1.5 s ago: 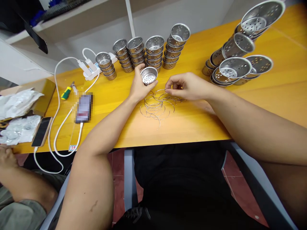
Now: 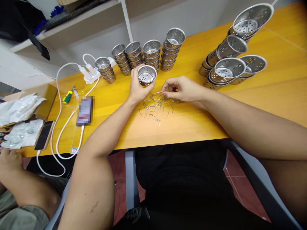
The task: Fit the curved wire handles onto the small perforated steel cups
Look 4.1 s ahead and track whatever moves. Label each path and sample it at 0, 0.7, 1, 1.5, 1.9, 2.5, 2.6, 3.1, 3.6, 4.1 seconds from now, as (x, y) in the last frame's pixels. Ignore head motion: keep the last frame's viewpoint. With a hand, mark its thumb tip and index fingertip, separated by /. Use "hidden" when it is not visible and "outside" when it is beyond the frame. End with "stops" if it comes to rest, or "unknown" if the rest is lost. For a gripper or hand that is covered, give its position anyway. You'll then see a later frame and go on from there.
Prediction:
small perforated steel cup: (147, 76) (148, 76) (149, 78) (152, 79) (155, 79) (155, 80) (156, 81) stops
curved wire handle: (159, 93) (161, 86) (163, 77) (165, 74) (166, 72) (164, 75) (164, 75) (164, 76) (162, 76) (162, 79)
left hand: (154, 81)/(144, 66) (154, 82)/(145, 66) (156, 86)/(147, 70) (159, 86)/(152, 71) (158, 87)/(153, 69) (160, 90)/(154, 69) (160, 89)/(155, 70) (164, 94)/(158, 73) (166, 91)/(159, 76) (164, 94)/(161, 77)
right hand: (157, 98)/(164, 94) (158, 91)/(162, 90) (160, 80)/(163, 80) (159, 78)/(163, 76) (160, 75)/(163, 75) (158, 80)/(162, 78) (157, 80)/(162, 79) (157, 81)/(162, 79) (156, 77)/(161, 79) (159, 83)/(164, 82)

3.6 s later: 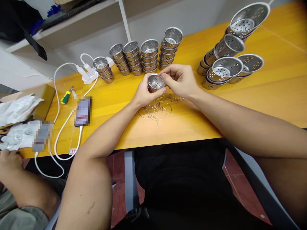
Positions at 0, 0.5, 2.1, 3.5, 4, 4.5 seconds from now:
small perforated steel cup: (156, 83) (155, 83) (154, 81) hidden (260, 57) (260, 57)
curved wire handle: (160, 76) (160, 79) (155, 80) hidden hidden hidden
left hand: (164, 91)/(157, 75) (162, 94)/(159, 76) (161, 92)/(155, 68) (158, 91)/(157, 73) stops
right hand: (154, 77)/(159, 78) (157, 83)/(162, 82) (152, 96)/(153, 86) unknown

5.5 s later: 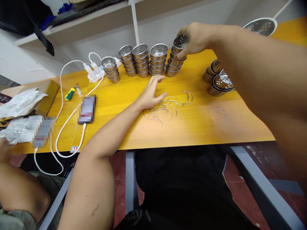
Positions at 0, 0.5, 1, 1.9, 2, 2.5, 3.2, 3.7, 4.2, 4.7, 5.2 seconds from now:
small perforated steel cup: (177, 52) (163, 74) (148, 77) (156, 84) (155, 82) (156, 82) (155, 80) (153, 80) (154, 81) (155, 78) (156, 81)
small perforated steel cup: (181, 43) (172, 68) (172, 79) (171, 83) stops
curved wire handle: hidden hidden hidden hidden hidden (156, 108) (160, 88) (168, 74) (170, 75) (170, 72) (168, 75)
left hand: (164, 95)/(165, 78) (166, 94)/(159, 66) (155, 81)/(148, 66) (163, 86)/(158, 77) (163, 84)/(156, 75) (164, 87)/(156, 75) (162, 87)/(154, 73) (162, 88)/(155, 73) (165, 90)/(157, 73) (163, 86)/(155, 68) (163, 91)/(156, 73)
right hand: (171, 62)/(176, 40) (161, 86)/(163, 63) (161, 89)/(167, 67) (168, 114)/(166, 101) (168, 123)/(161, 103) (158, 109)/(158, 111) (157, 91)/(157, 91) (165, 69)/(165, 71) (167, 68)/(166, 71) (166, 68)/(164, 72) (164, 76)/(164, 75)

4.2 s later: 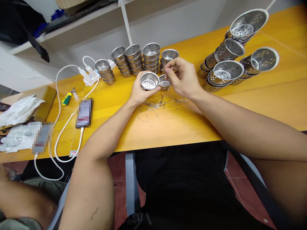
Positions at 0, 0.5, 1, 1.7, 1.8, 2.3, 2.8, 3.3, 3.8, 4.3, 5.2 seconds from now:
small perforated steel cup: (149, 81) (149, 78) (151, 81) (155, 83) (155, 83) (151, 81) (152, 82) (154, 85) (154, 84) (153, 83) (150, 80)
curved wire handle: (163, 74) (163, 71) (161, 74) (162, 76) (162, 76) (157, 79) (158, 82) (156, 85) (153, 84) (153, 84) (152, 80)
left hand: (160, 90)/(151, 73) (158, 85)/(149, 68) (158, 91)/(150, 73) (162, 97)/(154, 71) (162, 97)/(154, 71) (155, 88)/(153, 73) (156, 90)/(155, 76) (161, 95)/(157, 76) (160, 93)/(156, 76) (159, 93)/(156, 75) (157, 86)/(150, 68)
right hand: (158, 67)/(159, 70) (158, 68)/(158, 71) (157, 75)/(158, 75) (155, 76)/(161, 78) (155, 76)/(161, 77) (155, 84)/(159, 82) (157, 89)/(161, 84) (158, 92)/(159, 87) (156, 95)/(159, 88) (152, 94)/(159, 87) (155, 88)/(146, 77)

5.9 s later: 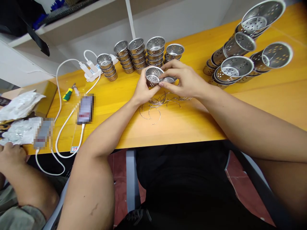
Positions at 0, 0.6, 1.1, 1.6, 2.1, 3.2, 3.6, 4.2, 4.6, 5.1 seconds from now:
small perforated steel cup: (154, 77) (163, 77) (194, 52) (189, 71) (204, 68) stops
small perforated steel cup: (168, 80) (168, 80) (168, 80) (160, 81) (155, 76) (152, 76) (151, 75) (155, 76) (158, 80) (160, 82)
curved wire handle: hidden hidden hidden hidden hidden (163, 94) (165, 73) (168, 67) (164, 74) (163, 75)
left hand: (160, 84)/(153, 65) (165, 88)/(159, 66) (167, 96)/(166, 82) (163, 89)/(154, 84) (160, 84)/(151, 80) (158, 84)/(148, 68) (157, 83)/(147, 67) (157, 86)/(152, 67) (162, 92)/(159, 72) (167, 96)/(160, 74)
right hand: (157, 85)/(148, 76) (157, 91)/(149, 71) (186, 68)/(194, 40) (181, 82)/(188, 66) (168, 81)/(162, 71) (164, 92)/(163, 94) (163, 76)/(161, 77) (165, 67)/(167, 69) (157, 76)/(162, 76) (158, 74)/(160, 75)

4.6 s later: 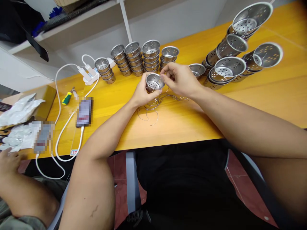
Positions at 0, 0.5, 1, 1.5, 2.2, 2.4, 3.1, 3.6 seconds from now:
small perforated steel cup: (154, 82) (156, 84) (156, 84) (154, 83) (154, 82) (151, 80) (153, 79) (163, 79)
curved wire handle: (160, 76) (159, 77) (159, 76) (156, 80) (155, 82) (154, 79) (153, 78) hidden
left hand: (159, 94)/(155, 74) (164, 98)/(157, 76) (161, 94)/(157, 77) (160, 92)/(156, 76) (161, 91)/(156, 73) (158, 89)/(151, 68) (158, 90)/(151, 68) (160, 93)/(154, 69)
right hand: (153, 78)/(158, 78) (154, 77)/(156, 77) (153, 76)/(156, 77) (157, 78)/(160, 80) (154, 84)/(157, 80) (153, 86)/(153, 75) (153, 92)/(149, 86) (161, 88)/(154, 67)

